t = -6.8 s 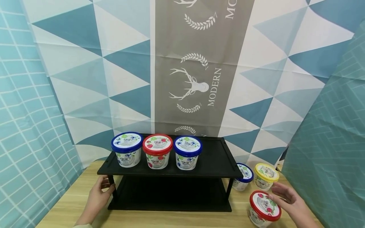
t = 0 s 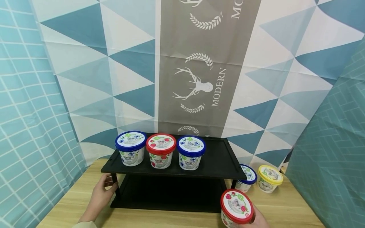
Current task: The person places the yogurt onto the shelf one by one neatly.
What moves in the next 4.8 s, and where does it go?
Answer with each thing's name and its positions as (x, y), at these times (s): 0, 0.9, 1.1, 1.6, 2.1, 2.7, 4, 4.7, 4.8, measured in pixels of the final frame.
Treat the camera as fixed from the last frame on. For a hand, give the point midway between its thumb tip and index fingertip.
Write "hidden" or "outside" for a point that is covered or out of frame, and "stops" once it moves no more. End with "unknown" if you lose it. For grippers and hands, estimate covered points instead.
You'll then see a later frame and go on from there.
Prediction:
red-lidded yogurt cup: (237, 209) (224, 206) (222, 205) (218, 206) (214, 204) (205, 202) (194, 199) (187, 196) (186, 196)
right hand: (233, 207) (221, 205) (219, 205) (215, 206) (210, 203) (203, 201) (194, 197) (186, 194) (185, 194)

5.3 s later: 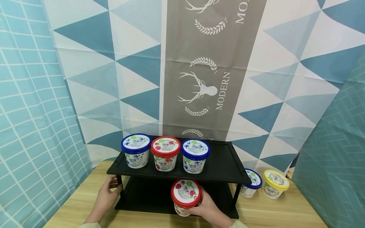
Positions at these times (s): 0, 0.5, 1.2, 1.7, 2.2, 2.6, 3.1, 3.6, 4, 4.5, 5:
red-lidded yogurt cup: (186, 197) (182, 195) (179, 193) (176, 193) (172, 192) (170, 191) (166, 191) (162, 190) (159, 190) (156, 189) (151, 189)
right hand: (184, 195) (180, 194) (177, 190) (175, 190) (170, 189) (168, 188) (164, 187) (160, 186) (157, 186) (154, 186) (149, 186)

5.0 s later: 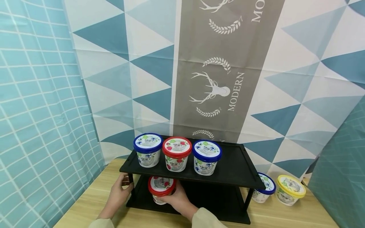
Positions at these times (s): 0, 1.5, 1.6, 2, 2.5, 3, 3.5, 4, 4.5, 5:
red-lidded yogurt cup: (161, 189) (154, 187) (153, 187) (151, 187) (150, 187) stops
right hand: (159, 186) (152, 184) (151, 184) (149, 184) (147, 184) (148, 185) (146, 186) (146, 186) (146, 187) (159, 188)

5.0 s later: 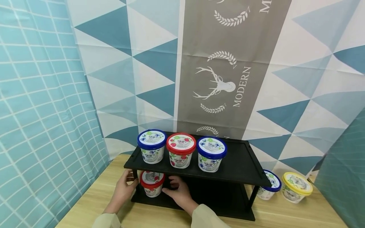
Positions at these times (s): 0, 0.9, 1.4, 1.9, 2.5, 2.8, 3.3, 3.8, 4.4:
right hand: (163, 184) (184, 186) (196, 185) (210, 188) (228, 194) (239, 197) (257, 200) (271, 200) (274, 196)

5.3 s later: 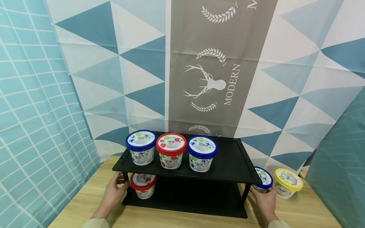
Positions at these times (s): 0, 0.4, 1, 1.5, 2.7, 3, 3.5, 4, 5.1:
blue-lidded yogurt cup: (261, 182) (261, 182) (261, 181) (263, 186) (270, 200) (269, 202) (265, 205) (261, 208) (247, 209)
right hand: (260, 186) (261, 185) (262, 184) (262, 186) (269, 200) (268, 204) (264, 208) (259, 212) (245, 211)

